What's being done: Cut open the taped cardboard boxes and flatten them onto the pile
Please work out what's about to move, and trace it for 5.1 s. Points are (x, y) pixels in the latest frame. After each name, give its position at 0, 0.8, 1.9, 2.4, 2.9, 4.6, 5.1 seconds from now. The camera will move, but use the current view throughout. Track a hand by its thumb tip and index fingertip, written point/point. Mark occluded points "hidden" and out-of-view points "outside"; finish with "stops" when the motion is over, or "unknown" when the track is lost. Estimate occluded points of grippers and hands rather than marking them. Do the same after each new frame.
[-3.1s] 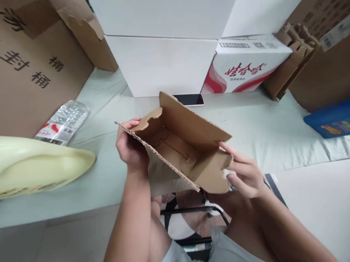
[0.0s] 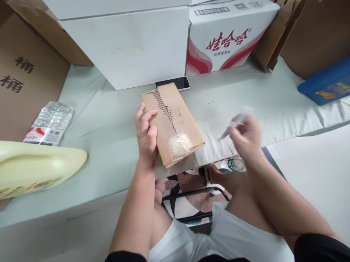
small brown cardboard box with torn seam: (172, 124) (178, 121) (177, 120) (177, 120) (179, 118) (187, 168) (156, 130)
white utility knife: (235, 124) (228, 165) (227, 157) (246, 164) (221, 124) (211, 111) hidden
left hand: (154, 127)/(158, 113) (158, 129)/(162, 112) (159, 127)/(162, 113) (159, 125)/(160, 111) (193, 162)/(176, 117) (139, 147)/(164, 136) (105, 125)/(123, 119)
right hand: (226, 129)/(232, 129) (225, 172)/(212, 167) (219, 156)/(212, 163) (232, 161)/(224, 172) (212, 131)/(213, 123) (214, 126)/(211, 114) (206, 129)/(205, 114)

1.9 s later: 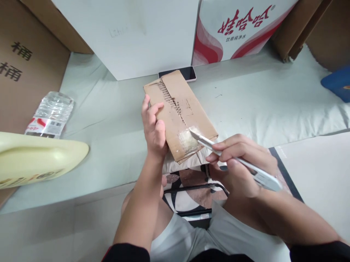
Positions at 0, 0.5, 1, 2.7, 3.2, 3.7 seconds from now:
small brown cardboard box with torn seam: (180, 115) (180, 115) (184, 113) (190, 168) (158, 125) (173, 128)
white utility knife: (238, 161) (262, 171) (229, 121) (216, 117) stops
left hand: (160, 122)/(164, 106) (160, 121)/(163, 105) (197, 163)/(180, 112) (138, 144)/(167, 132) (103, 118)/(123, 112) (123, 118)/(142, 111)
right hand: (228, 158)/(219, 166) (244, 165)/(233, 177) (219, 128)/(220, 120) (222, 123)/(219, 109) (213, 126)/(212, 109) (211, 127)/(211, 117)

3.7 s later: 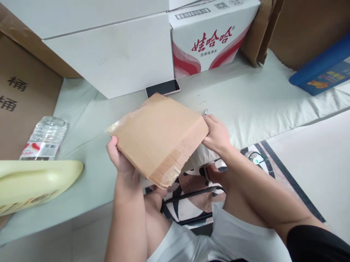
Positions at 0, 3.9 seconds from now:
left hand: (112, 135)/(130, 126) (64, 158)/(89, 151)
right hand: (196, 133)/(196, 123) (198, 71)/(192, 66)

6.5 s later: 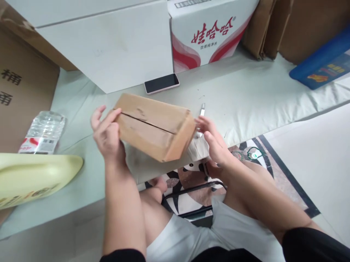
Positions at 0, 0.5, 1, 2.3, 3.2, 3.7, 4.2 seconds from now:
small brown cardboard box with tape patch: (155, 127) (180, 112) (161, 130) (159, 129) (162, 127) (160, 123) (148, 113)
white utility knife: (201, 116) (201, 116) (201, 116) (213, 159) (234, 143) (193, 117) (193, 117)
left hand: (114, 122)/(121, 115) (161, 131)/(169, 141) (146, 138)/(149, 122) (146, 140)/(152, 123) (143, 137)/(147, 119) (160, 143)/(149, 120) (112, 135)/(116, 116)
right hand: (204, 133)/(196, 117) (199, 141)/(195, 120) (194, 141)/(178, 132) (206, 158)/(203, 155) (241, 136)/(233, 144) (199, 132)/(194, 120) (187, 137)/(181, 131)

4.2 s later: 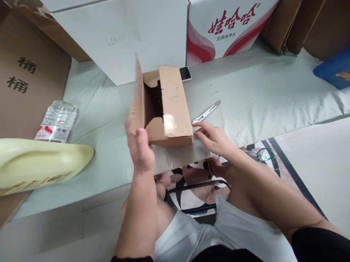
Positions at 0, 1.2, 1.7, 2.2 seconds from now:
small brown cardboard box with tape patch: (163, 106) (178, 104) (184, 115) (166, 132)
left hand: (127, 125)/(130, 106) (135, 124)/(145, 127) (146, 132)/(145, 138) unknown
right hand: (197, 133)/(191, 127) (200, 125)/(207, 114) (229, 110)/(225, 121) (222, 112)/(218, 127)

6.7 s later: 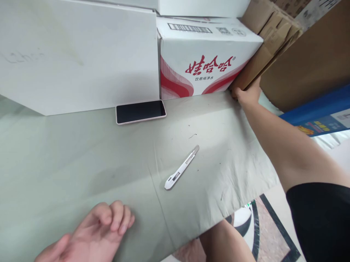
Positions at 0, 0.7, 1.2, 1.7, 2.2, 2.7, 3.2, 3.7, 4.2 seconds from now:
small brown cardboard box with tape patch: (265, 58) (269, 51) (270, 54) (267, 59) (279, 58) hidden hidden hidden hidden
small brown open-top cardboard box: hidden hidden outside outside outside outside outside outside (71, 252)
right hand: (236, 91)/(251, 75) (238, 90)/(257, 73) (250, 84)/(266, 68) (243, 95)/(259, 80) (278, 73)/(287, 50) (62, 119)/(58, 121) outside outside unknown

